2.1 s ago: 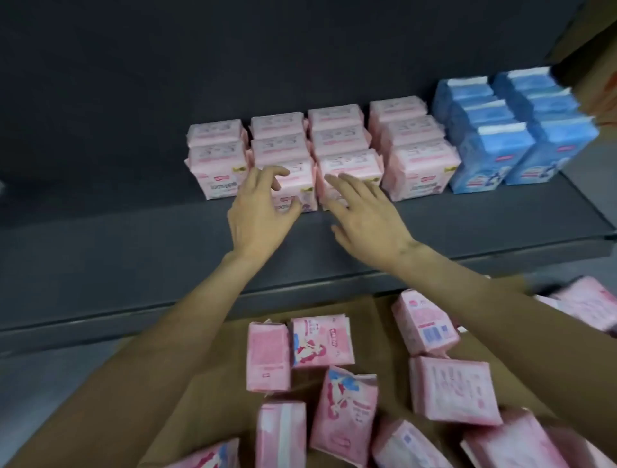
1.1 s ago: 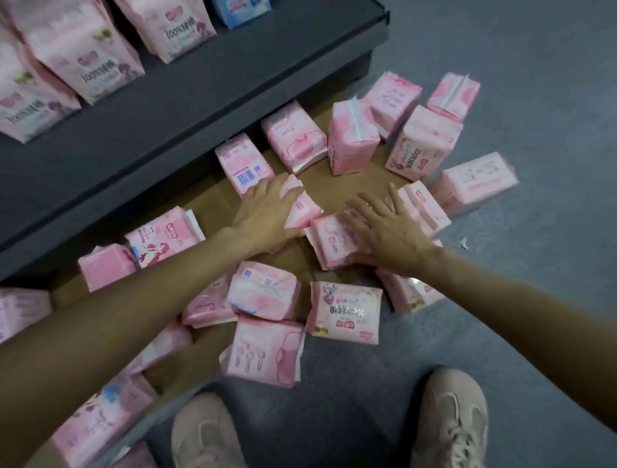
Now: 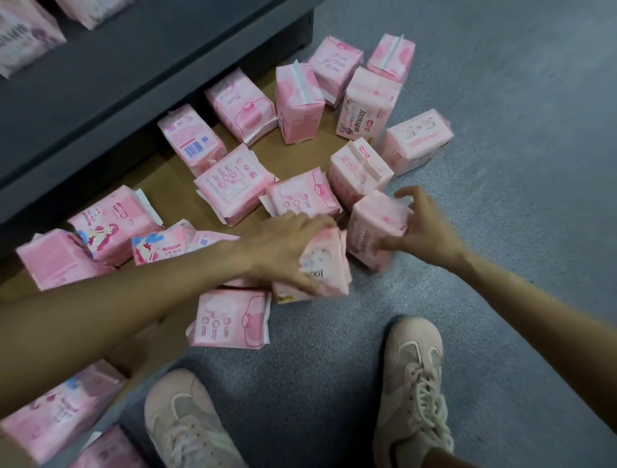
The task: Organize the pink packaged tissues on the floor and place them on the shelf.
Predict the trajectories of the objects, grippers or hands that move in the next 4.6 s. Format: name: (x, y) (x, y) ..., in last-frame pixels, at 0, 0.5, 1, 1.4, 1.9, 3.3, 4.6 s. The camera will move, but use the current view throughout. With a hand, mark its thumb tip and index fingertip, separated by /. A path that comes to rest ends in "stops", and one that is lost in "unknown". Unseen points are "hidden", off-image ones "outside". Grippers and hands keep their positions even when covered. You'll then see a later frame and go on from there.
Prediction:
pale pink 100% cotton tissue pack: (313, 265) (253, 169) outside outside outside outside outside
pale pink 100% cotton tissue pack: (377, 229) (343, 200) (76, 118) outside outside outside hidden
pale pink 100% cotton tissue pack: (416, 141) (416, 141) hidden hidden hidden hidden (401, 139)
left hand: (327, 294)/(335, 221) (259, 167)/(225, 121) outside outside outside outside (363, 108)/(378, 55)
right hand: (372, 249)/(393, 197) (337, 230)/(357, 172) (40, 146)/(1, 56) outside outside outside (408, 146)/(399, 95)

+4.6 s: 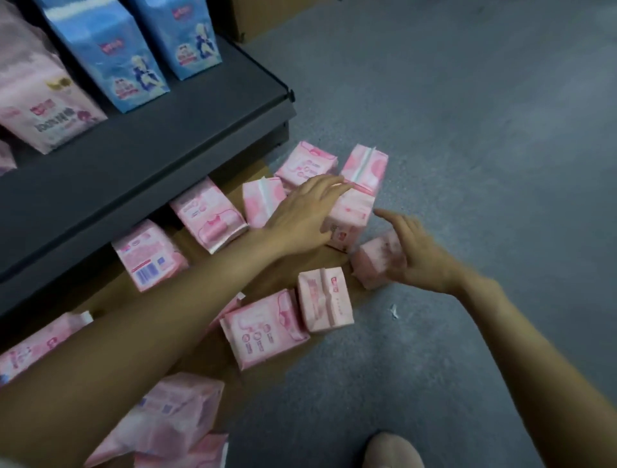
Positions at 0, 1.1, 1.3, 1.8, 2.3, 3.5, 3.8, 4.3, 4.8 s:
pale pink 100% cotton tissue pack: (349, 218) (231, 218) (146, 230) outside outside outside stops
pale pink 100% cotton tissue pack: (378, 259) (345, 223) (270, 211) outside outside outside stops
pale pink 100% cotton tissue pack: (325, 299) (325, 299) (325, 299) (325, 299) (325, 299) (321, 275) (246, 269) (103, 217) (62, 161)
left hand: (335, 228)/(349, 177) (227, 227)/(197, 180) (142, 251)/(96, 197) outside outside (322, 301)/(311, 248) (243, 294)/(226, 219) (103, 241)/(86, 203) (58, 183)/(20, 108)
right hand: (385, 271)/(374, 213) (351, 215)/(356, 216) (270, 219)/(294, 194) outside outside (321, 290)/(335, 233) (253, 241)/(273, 216) (117, 186)/(147, 159) (92, 180)/(32, 89)

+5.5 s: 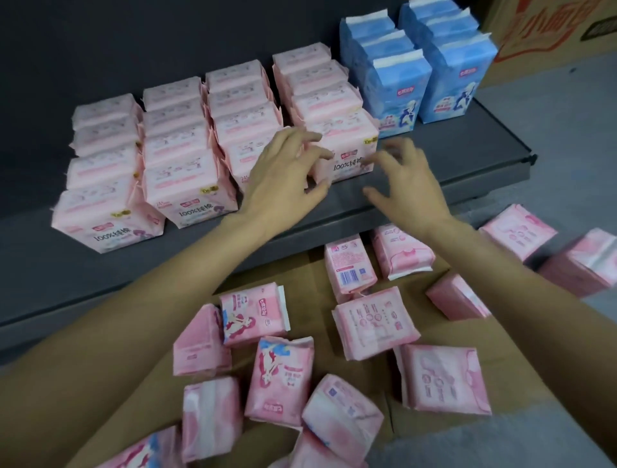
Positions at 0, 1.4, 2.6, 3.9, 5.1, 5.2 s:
pink tissue pack with cartoon girl: (255, 313) (241, 324) outside outside outside outside
pink tissue pack with cartoon girl: (375, 322) (305, 319) (7, 268) outside (49, 143) (52, 143)
left hand: (326, 178)/(326, 155) (248, 351)/(238, 289) outside outside outside outside
right hand: (367, 187)/(367, 160) (308, 347)/(309, 299) outside outside (48, 150)/(21, 109) (51, 150)/(25, 110)

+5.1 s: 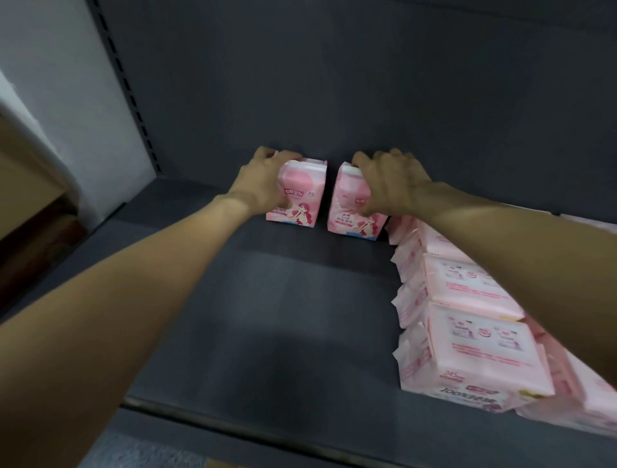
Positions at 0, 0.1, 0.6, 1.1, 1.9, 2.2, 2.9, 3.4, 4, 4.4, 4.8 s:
pink tissue pack with cartoon girl: outside outside outside outside outside outside outside outside (242, 246) (282, 220) (305, 222)
pink tissue pack with cartoon girl: outside outside outside outside outside outside outside outside (344, 264) (368, 236) (359, 234)
left hand: (286, 203)/(297, 154) (287, 202)/(297, 154) (318, 234)/(318, 185) outside outside outside outside outside (228, 285)/(237, 195) (262, 226)/(292, 179) (288, 226)/(313, 179)
right hand: (359, 211)/(363, 163) (361, 212)/(363, 165) (375, 223)/(380, 175) outside outside outside outside outside (345, 284)/(317, 215) (381, 246)/(362, 188) (359, 241)/(359, 183)

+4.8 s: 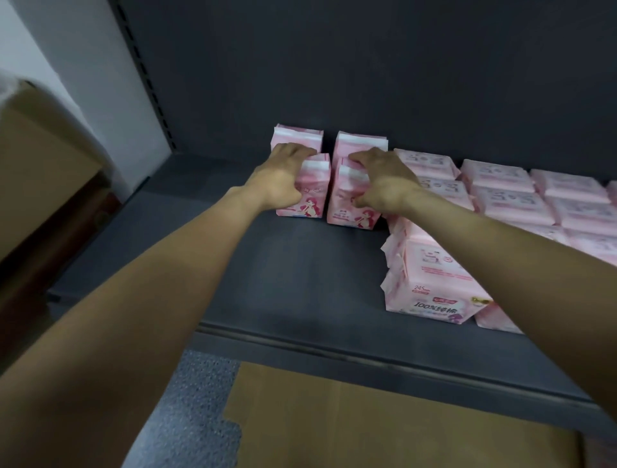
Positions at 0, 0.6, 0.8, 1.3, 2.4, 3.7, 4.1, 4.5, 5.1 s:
pink tissue pack with cartoon girl: (306, 186) (298, 188) (291, 178) stops
pink tissue pack with cartoon girl: outside outside outside outside outside (260, 211) (280, 215) (295, 216) (291, 218)
pink tissue pack with cartoon girl: outside outside outside outside outside (360, 232) stops
left hand: (291, 188)/(311, 146) (276, 190)/(301, 149) (284, 205)/(287, 154) outside/(392, 457) outside (271, 219)/(295, 192) (272, 245)/(276, 170) (296, 233)/(294, 178) (410, 384)/(395, 331)
right hand: (352, 198)/(350, 148) (362, 198)/(354, 155) (361, 208)/(351, 166) outside outside (352, 233)/(372, 184) (364, 246)/(370, 188) (365, 240)/(368, 185) (491, 433)/(464, 386)

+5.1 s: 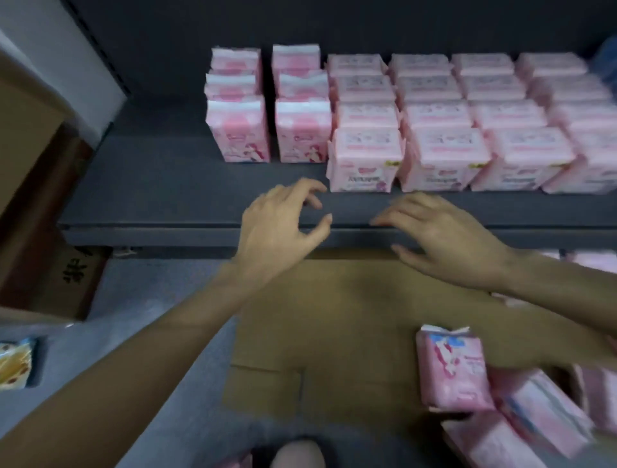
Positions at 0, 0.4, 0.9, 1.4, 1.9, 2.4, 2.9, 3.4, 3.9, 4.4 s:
pink tissue pack with cartoon girl: (453, 370) (463, 378) (460, 376) (442, 331) (187, 216) (82, 116) (137, 90) (144, 79) (128, 72) (128, 72)
pink tissue pack with cartoon girl: (543, 409) (543, 409) (549, 360) (542, 350) (311, 172) (134, 39) (181, 81) (188, 82) (176, 78) (163, 74)
left hand: (329, 214)/(322, 188) (462, 391)/(463, 324) (466, 403)/(456, 342) (441, 350)/(436, 288) (201, 247)/(180, 188) (81, 116)/(90, 94) (132, 105)/(117, 54) (145, 88)/(123, 50) (151, 86)/(140, 64) (189, 204)/(191, 196)
right hand: (394, 244)/(377, 221) (533, 441)/(518, 368) (536, 370)/(550, 321) (524, 340)/(541, 316) (323, 168)/(323, 119) (149, 71)/outside (193, 91)/(189, 50) (199, 87)/(184, 47) (174, 71)/(176, 49) (253, 198)/(248, 184)

